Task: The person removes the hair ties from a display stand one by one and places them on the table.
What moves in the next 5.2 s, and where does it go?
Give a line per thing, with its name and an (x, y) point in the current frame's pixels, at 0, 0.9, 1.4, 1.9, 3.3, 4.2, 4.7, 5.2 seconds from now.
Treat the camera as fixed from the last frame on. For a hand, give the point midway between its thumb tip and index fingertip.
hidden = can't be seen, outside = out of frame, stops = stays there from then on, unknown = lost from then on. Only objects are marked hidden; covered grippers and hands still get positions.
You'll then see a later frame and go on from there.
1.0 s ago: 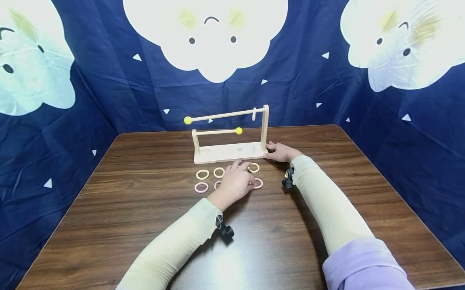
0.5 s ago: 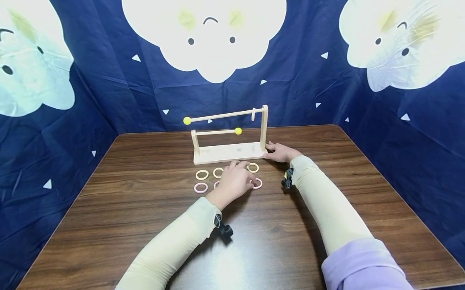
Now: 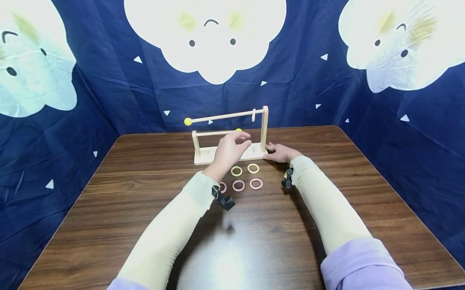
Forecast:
pale pink hair tie: (254, 115) (254, 115) (253, 116) (248, 116) (212, 120) (196, 123) (190, 124) (187, 124)
left hand: (245, 139) (248, 119) (247, 119) (239, 118) (207, 121) (191, 123) (182, 126) (177, 125)

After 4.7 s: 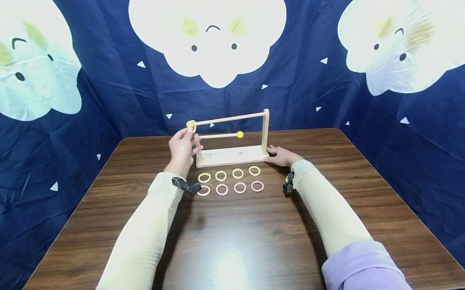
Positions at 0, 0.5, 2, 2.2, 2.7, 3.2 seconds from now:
pale pink hair tie: (193, 126) (189, 126) (212, 130) (211, 140) (200, 161) (191, 177)
left hand: (185, 128) (179, 127) (204, 135) (204, 144) (196, 166) (184, 181)

